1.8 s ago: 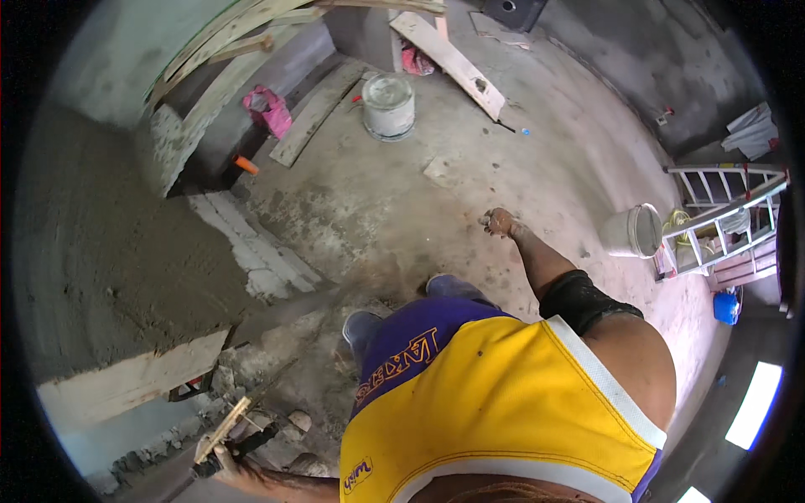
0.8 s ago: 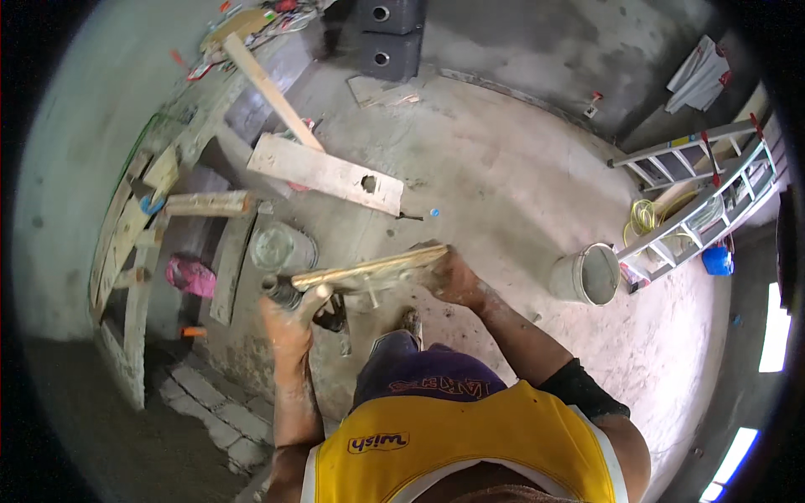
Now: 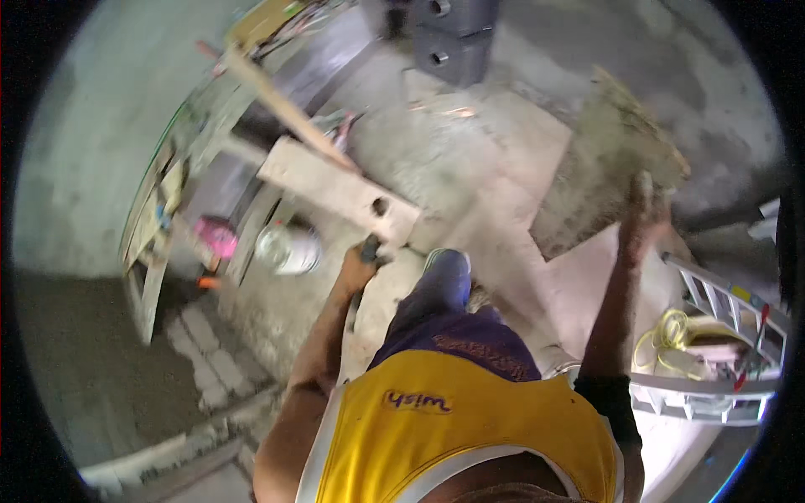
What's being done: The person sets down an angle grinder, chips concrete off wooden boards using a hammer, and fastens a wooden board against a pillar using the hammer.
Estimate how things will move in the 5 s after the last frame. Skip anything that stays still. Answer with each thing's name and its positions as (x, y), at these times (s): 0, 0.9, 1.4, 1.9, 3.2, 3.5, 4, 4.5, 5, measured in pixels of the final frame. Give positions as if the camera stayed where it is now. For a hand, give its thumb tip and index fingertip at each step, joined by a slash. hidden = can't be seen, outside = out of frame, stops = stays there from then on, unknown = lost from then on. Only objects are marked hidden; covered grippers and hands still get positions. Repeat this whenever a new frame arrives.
claw hammer with dark grip: (370, 249) (424, 132) (448, 72) (482, 42) (455, 73) (425, 86) (406, 118) (435, 134) (454, 165)
concrete-crusted wooden board: (604, 170) (581, 26) (575, 38) (571, 36) (571, 36) (571, 36) hidden hidden hidden
pale plywood board with a hole: (340, 191) (340, 191) (340, 191) (340, 191) (326, 189) (339, 198) (383, 165) (419, 179) (419, 219)
left hand: (389, 256)/(382, 246) (433, 129)/(430, 126) (452, 68)/(446, 66) (496, 42)/(487, 36) (279, 166)/(272, 163) (298, 167)/(299, 173) (393, 126)/(380, 133) (448, 133)/(420, 157) (431, 194)/(428, 203)
right hand: (640, 177)/(647, 166) (615, 13)/(618, 13) (611, 0)/(611, 4) (517, 59)/(515, 74) (461, 69)/(466, 69) (436, 80)/(436, 78) (416, 103)/(408, 105) (443, 118)/(431, 122) (463, 147)/(454, 149)

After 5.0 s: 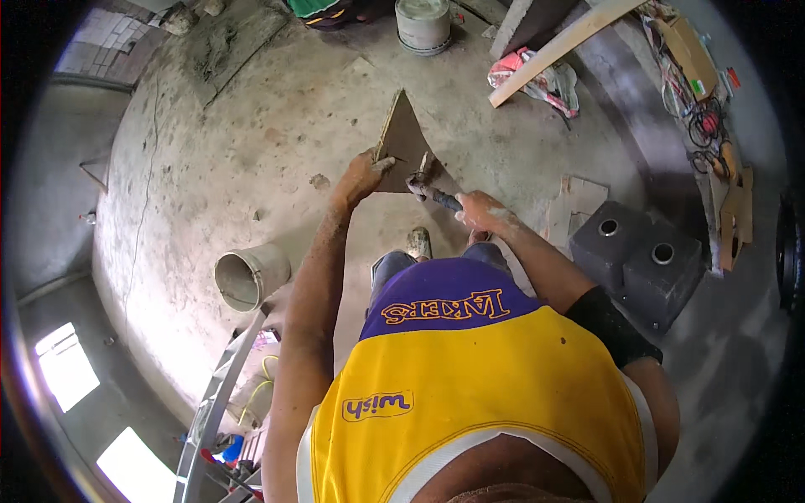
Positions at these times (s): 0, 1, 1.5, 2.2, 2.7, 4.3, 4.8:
claw hammer with dark grip: (443, 199) (412, 181) (407, 181) (504, 212) (525, 124) (457, 207) (451, 209)
pale plywood board with a hole: (405, 151) (402, 144) (394, 146) (362, 130) (428, 105) (378, 168) (384, 188)
left hand: (392, 158)/(390, 155) (359, 159)/(351, 160) (346, 134)/(331, 149) (210, 215)/(223, 218) (245, 248)/(252, 236) (414, 163)/(411, 167) (414, 180)/(414, 179)
right hand: (461, 215)/(464, 204) (438, 199)/(440, 193) (433, 196)/(431, 192) (491, 218)/(498, 229) (533, 97)/(522, 91) (475, 224)/(484, 222) (468, 223)/(480, 221)

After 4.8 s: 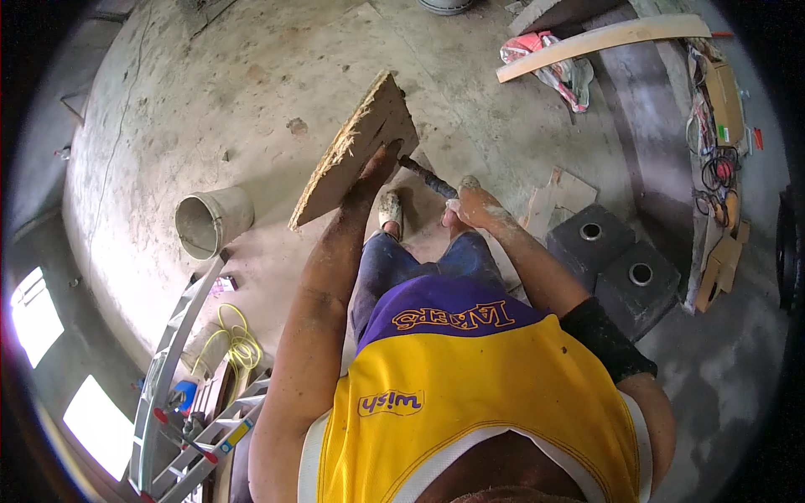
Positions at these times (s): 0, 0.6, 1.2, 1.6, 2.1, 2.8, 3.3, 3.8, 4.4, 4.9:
claw hammer with dark grip: (434, 182) (389, 156) (389, 164) (378, 144) (421, 143) (407, 118) (381, 157) (406, 155) (455, 38) (419, 88)
pale plywood board with a hole: (362, 148) (285, 127) (310, 164) (295, 155) (286, 153) (291, 148) (297, 137) (258, 127) (209, 127) (226, 131)
left hand: (399, 143)/(399, 142) (335, 125)/(323, 122) (339, 147)/(339, 141) (322, 129)/(313, 133) (298, 135)/(292, 142) (313, 127)/(307, 139) (324, 126)/(325, 128) (269, 106)/(260, 118) (118, 173)/(125, 189) (144, 146)/(148, 152)
right hand: (450, 203)/(464, 202) (422, 188)/(433, 173) (424, 178)/(431, 171) (411, 150)/(417, 141) (443, 150)/(448, 144) (438, 131)/(448, 125) (414, 168)/(423, 161) (409, 174)/(421, 178) (441, 58)/(445, 61) (414, 103)/(415, 109)

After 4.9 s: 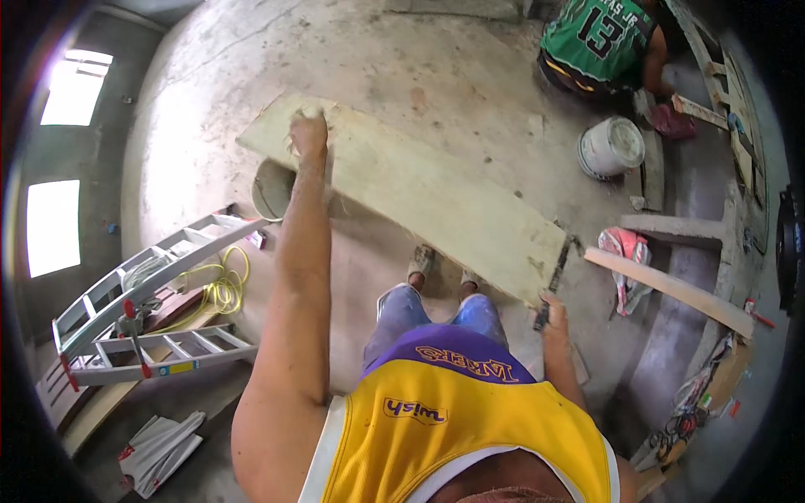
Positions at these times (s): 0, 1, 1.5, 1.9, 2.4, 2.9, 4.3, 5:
claw hammer with dark grip: (555, 279) (507, 263) (534, 292) (516, 276) (503, 277) (457, 270) (440, 239) (439, 206)
pale plywood board with a hole: (415, 189) (410, 205) (407, 204) (407, 205) (393, 232) (388, 228) (417, 203) (422, 173)
left hand: (328, 110)/(325, 118) (361, 238)/(365, 242) (367, 233)/(373, 237) (361, 233)/(375, 236) (365, 255)/(367, 251) (374, 246)/(372, 241) (357, 226)/(363, 219) (385, 171)/(380, 169)
right hand: (544, 288)/(541, 289) (492, 285)/(495, 287) (520, 309)/(523, 312) (508, 302)/(510, 304) (503, 308)/(508, 309) (490, 297)/(494, 289) (492, 268)/(489, 258) (485, 243)/(493, 235)

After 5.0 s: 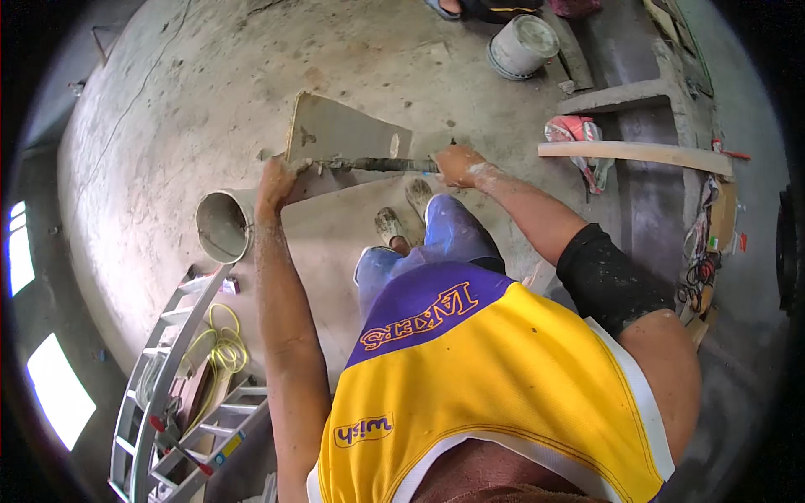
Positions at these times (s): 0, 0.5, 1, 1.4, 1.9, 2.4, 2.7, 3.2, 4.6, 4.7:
claw hammer with dark grip: (377, 165) (380, 137) (401, 123) (410, 127) (500, 165) (493, 175) (465, 191) (463, 198) (431, 66) (420, 54)
pale plywood board with a hole: (346, 141) (339, 110) (354, 90) (362, 83) (316, 86) (297, 114) (289, 111) (279, 108) outside outside
left hand: (308, 157)/(302, 159) (300, 129)/(298, 131) (321, 110)/(320, 107) (319, 102)/(315, 101) (287, 101)/(287, 102) (314, 136)/(319, 136) (298, 129)/(301, 129) (287, 116)/(293, 118) (185, 4)/(188, 6) (185, 2)/(186, 3)
right hand: (440, 177)/(443, 167) (446, 145)/(449, 137) (453, 135)/(456, 128) (458, 142)/(463, 138) (523, 193)/(527, 190) (508, 212)/(520, 207) (483, 230)/(493, 225) (472, 234)/(483, 230) (442, 91)/(450, 95) (424, 79)/(432, 83)

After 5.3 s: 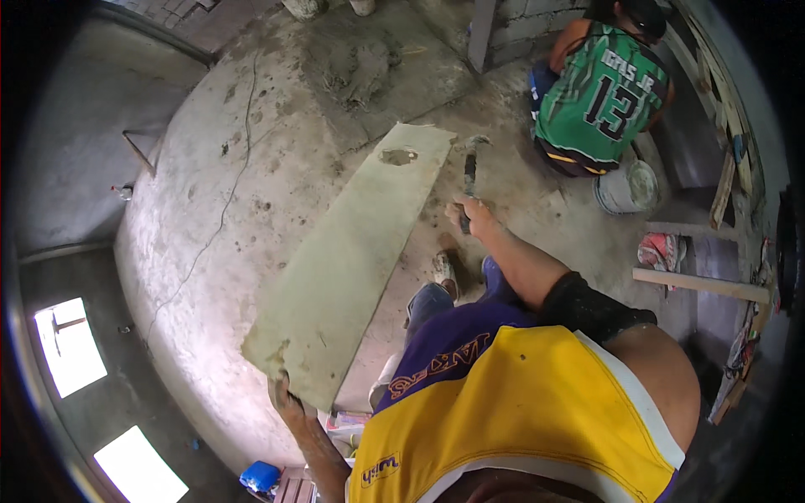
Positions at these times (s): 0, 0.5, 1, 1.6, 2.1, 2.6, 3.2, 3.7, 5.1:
claw hammer with dark grip: (469, 179) (422, 128) (431, 45) (436, 13) (473, 102) (444, 125) (411, 126) (397, 130) (385, 106)
pale plywood board with a hole: (352, 258) (346, 166) (366, 53) (355, 14) outside outside outside outside outside
left hand: (289, 376)/(284, 361) (312, 338)/(309, 341) (271, 72)/(261, 72) outside outside outside outside outside outside
right hand: (454, 197)/(455, 201) (406, 116)/(404, 124) (403, 55)/(410, 57) (414, 37)/(424, 39) (444, 120)/(456, 127) (419, 147)/(426, 153) (374, 140)/(379, 147) (363, 143)/(367, 154) (351, 111)/(355, 122)

